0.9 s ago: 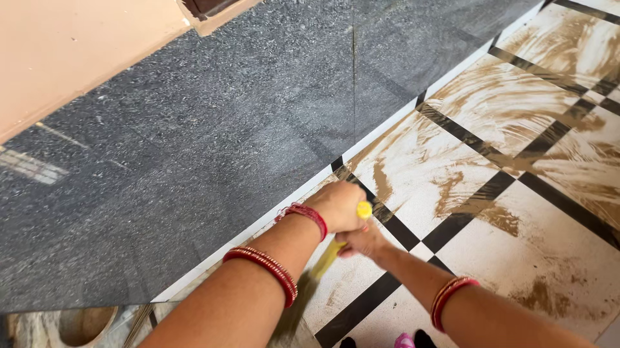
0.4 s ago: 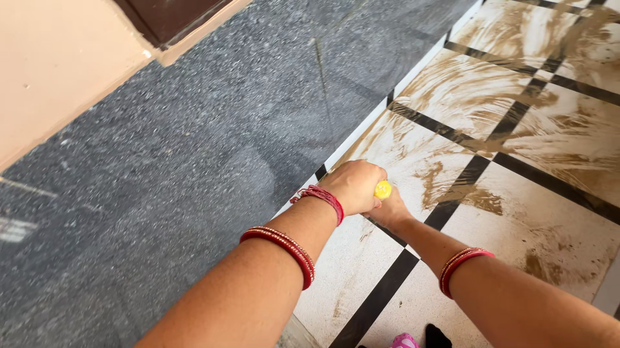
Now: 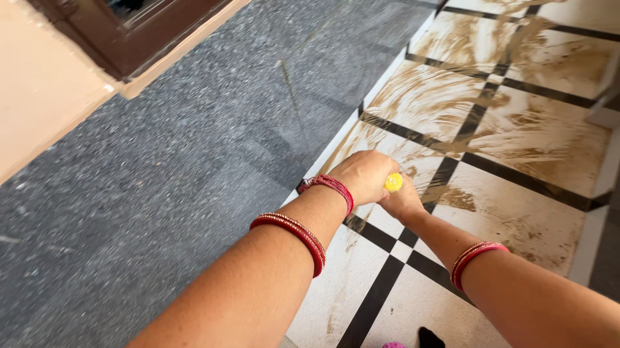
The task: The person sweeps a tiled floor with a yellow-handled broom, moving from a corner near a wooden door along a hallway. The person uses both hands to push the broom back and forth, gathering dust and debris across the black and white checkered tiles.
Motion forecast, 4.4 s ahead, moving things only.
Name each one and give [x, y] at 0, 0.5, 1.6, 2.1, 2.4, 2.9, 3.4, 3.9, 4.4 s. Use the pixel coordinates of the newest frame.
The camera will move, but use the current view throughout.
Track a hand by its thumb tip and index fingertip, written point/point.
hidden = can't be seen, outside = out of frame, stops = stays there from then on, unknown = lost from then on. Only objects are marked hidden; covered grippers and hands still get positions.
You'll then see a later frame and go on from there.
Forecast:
yellow-handled broom: [391, 185] [418, 112] [381, 142] [360, 81] [338, 79] [299, 122] [297, 134] [298, 143] [305, 137]
left hand: [386, 198]/[395, 178] [468, 86]/[464, 63] [410, 104]/[399, 89] [382, 6]/outside outside [302, 22]/[279, 29] [304, 71]/[287, 75] [311, 92]/[296, 94] [305, 104]/[295, 99]
right hand: [371, 190]/[375, 184] [416, 98]/[415, 94] [385, 131]/[385, 118] [349, 74]/[352, 72] [320, 69]/[325, 70] [285, 88]/[289, 92] [292, 106]/[296, 112] [302, 115]/[310, 119] [318, 96]/[320, 92]

